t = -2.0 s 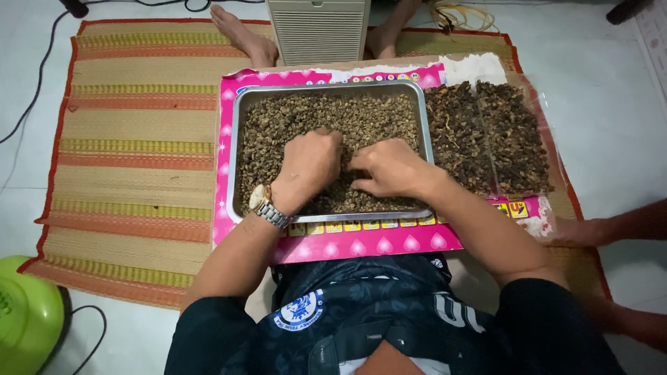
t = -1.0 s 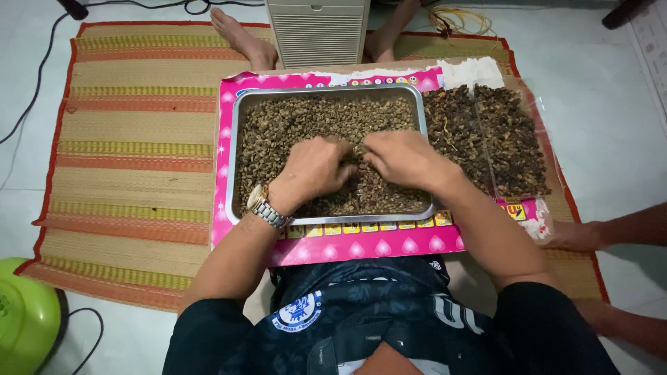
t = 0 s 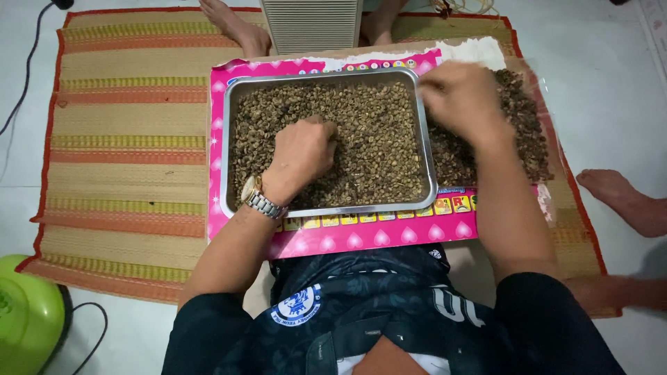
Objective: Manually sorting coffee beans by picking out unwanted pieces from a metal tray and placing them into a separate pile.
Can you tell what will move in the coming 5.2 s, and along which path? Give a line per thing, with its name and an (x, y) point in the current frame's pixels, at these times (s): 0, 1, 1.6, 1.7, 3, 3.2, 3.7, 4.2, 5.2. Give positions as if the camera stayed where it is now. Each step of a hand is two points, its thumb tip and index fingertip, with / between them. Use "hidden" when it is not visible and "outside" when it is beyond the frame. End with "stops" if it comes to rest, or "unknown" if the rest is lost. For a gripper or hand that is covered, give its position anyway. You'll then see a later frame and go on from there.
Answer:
left hand: (327, 141)/(327, 139) (349, 169)/(343, 161) (342, 159)/(334, 153) (341, 157)/(335, 154) (319, 171)/(313, 172) (321, 170)/(318, 172) (331, 144)/(338, 138) (348, 136)/(352, 140) (339, 179)/(332, 174)
right hand: (426, 92)/(418, 79) (366, 141)/(369, 138) (364, 149)/(365, 147) (362, 147)/(364, 146) (342, 201)/(346, 187) (347, 179)/(349, 180) (344, 156)/(347, 134) (351, 137)/(349, 131) (365, 189)/(368, 175)

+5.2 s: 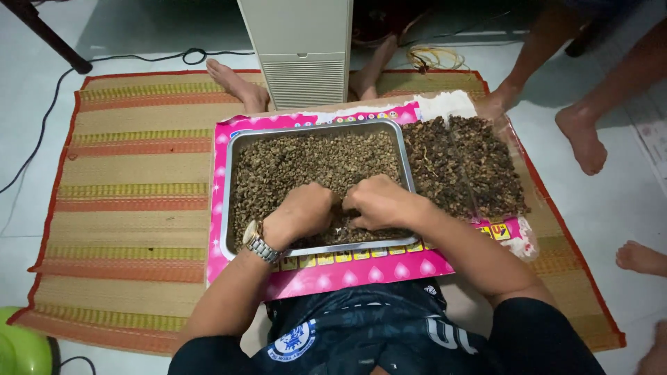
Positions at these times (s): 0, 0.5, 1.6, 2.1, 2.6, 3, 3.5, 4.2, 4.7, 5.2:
left hand: (328, 218)/(321, 212) (324, 228)/(318, 220) (326, 226)/(317, 214) (327, 223)/(320, 215) (335, 225)/(328, 218) (332, 188)/(334, 188) (335, 178)/(341, 181) (318, 149)/(322, 143) (310, 173)/(318, 165) (325, 206)/(328, 202)
right hand: (353, 226)/(355, 213) (351, 216)/(356, 210) (352, 199)/(352, 192) (359, 194)/(360, 195) (361, 202)/(359, 192) (344, 199)/(348, 191) (346, 182)/(343, 179) (358, 158)/(352, 169) (372, 158)/(373, 157) (362, 182)/(359, 182)

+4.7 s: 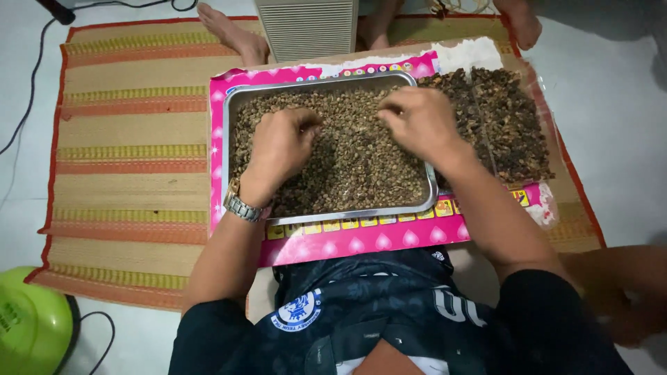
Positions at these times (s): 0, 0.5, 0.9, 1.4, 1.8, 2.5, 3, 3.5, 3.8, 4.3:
left hand: (314, 130)/(323, 121) (332, 167)/(335, 162) (340, 169)/(339, 162) (356, 180)/(351, 172) (337, 133)/(342, 131) (319, 111)/(325, 97) (334, 104)/(341, 95) (334, 142)/(337, 137) (337, 190)/(334, 181) (299, 162)/(299, 164)
right hand: (384, 112)/(384, 111) (372, 140)/(369, 140) (373, 143)/(378, 139) (363, 124)/(377, 126) (358, 144)/(354, 138) (384, 95)/(376, 87) (389, 93)/(361, 100) (457, 88)/(445, 91) (368, 193)/(365, 178) (365, 162)/(369, 161)

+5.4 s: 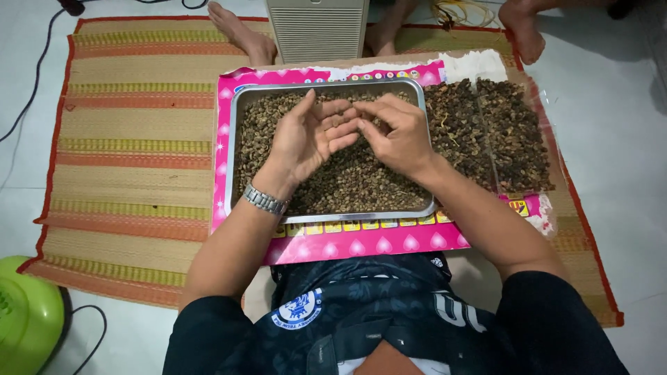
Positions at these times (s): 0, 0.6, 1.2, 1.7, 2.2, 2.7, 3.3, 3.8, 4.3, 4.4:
left hand: (308, 88)/(347, 101) (328, 102)/(351, 122) (348, 115)/(360, 138) (332, 143)/(329, 137) (344, 184)/(338, 171) (314, 161)/(314, 151) (340, 164)/(338, 161) (315, 88)/(336, 99) (274, 79)/(339, 91) (281, 83)/(341, 97)
right hand: (361, 116)/(353, 104) (353, 128)/(350, 123) (356, 139)/(363, 139) (444, 118)/(446, 114) (410, 139)/(415, 127) (354, 185)/(353, 179) (359, 162)/(368, 154) (360, 135)/(363, 125) (359, 122)/(354, 110) (354, 125)/(350, 119)

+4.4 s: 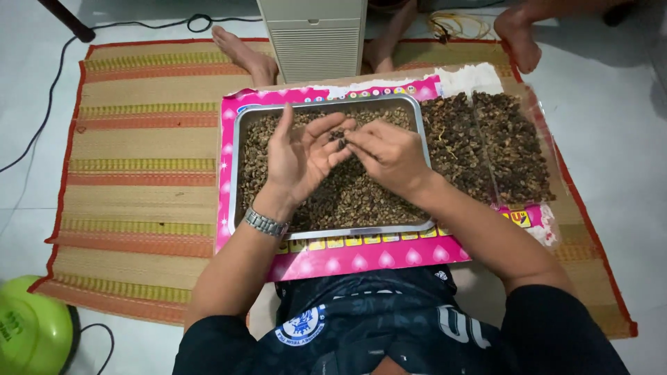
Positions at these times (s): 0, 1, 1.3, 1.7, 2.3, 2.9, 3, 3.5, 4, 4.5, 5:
small bunch of dark coffee beans: hidden hidden hidden hidden hidden hidden (351, 151) (343, 139) hidden hidden hidden
left hand: (280, 103)/(339, 114) (332, 175)/(338, 172) (338, 154)/(349, 151) (348, 155)/(360, 158) (333, 187)/(329, 181) (346, 166)/(350, 160) (344, 148)/(345, 142) (291, 106)/(349, 118) (330, 120)/(356, 134) (357, 144)/(359, 138) (338, 216)/(326, 202)
right hand: (351, 141)/(347, 135) (367, 152)/(358, 165) (357, 161)/(351, 151) (358, 153)/(351, 145) (454, 135)/(456, 135) (355, 159)/(352, 152) (360, 154)/(357, 143) (361, 141)/(355, 131) (351, 156)/(353, 153) (361, 166)/(362, 156) (436, 135)/(440, 113)

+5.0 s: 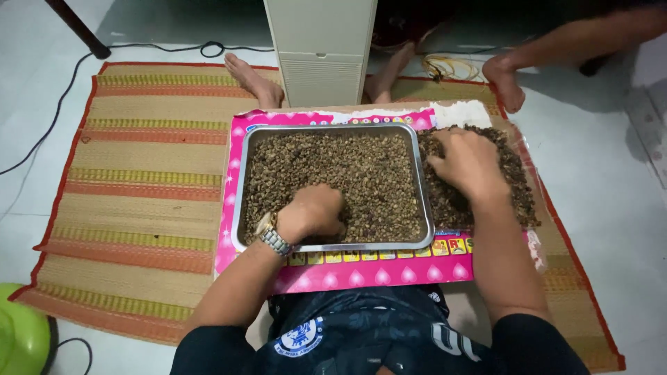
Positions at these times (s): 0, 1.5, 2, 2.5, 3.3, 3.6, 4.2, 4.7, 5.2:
left hand: (340, 232)/(329, 218) (347, 170)/(352, 170) (313, 180)/(310, 183) (346, 193)/(350, 190) (300, 126)/(355, 139) (339, 142)/(371, 162) (307, 199)/(301, 194) (348, 188)/(352, 179) (307, 126)/(356, 143)
right hand: (435, 160)/(438, 140) (359, 179)/(356, 166) (350, 197)/(351, 189) (355, 185)/(353, 176) (367, 155)/(362, 146) (363, 171)/(362, 165) (364, 169)/(363, 167) (363, 171)/(358, 166) (365, 165)/(358, 160)

